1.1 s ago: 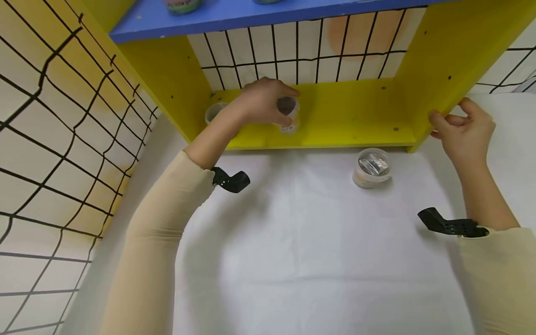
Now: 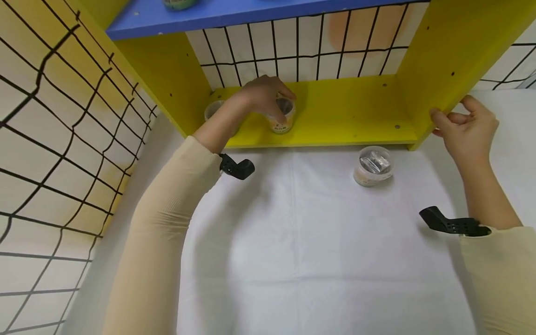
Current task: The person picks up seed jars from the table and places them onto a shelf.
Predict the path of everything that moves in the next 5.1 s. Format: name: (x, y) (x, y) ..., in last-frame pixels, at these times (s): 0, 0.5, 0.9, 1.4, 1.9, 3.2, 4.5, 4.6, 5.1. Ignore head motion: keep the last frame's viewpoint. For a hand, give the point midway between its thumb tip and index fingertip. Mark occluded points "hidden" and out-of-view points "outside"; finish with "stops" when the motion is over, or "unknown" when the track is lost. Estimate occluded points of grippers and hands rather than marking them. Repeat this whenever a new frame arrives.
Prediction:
left hand: (294, 112) (307, 105) (314, 117) (306, 138) (300, 157) (317, 166) (397, 166) stops

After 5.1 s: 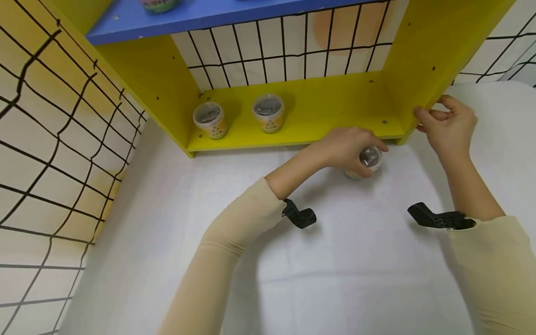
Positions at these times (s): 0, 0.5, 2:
small clear-lidded seed jar: (364, 161) (374, 137) (346, 109)
left hand: (383, 163) (389, 139) (359, 103)

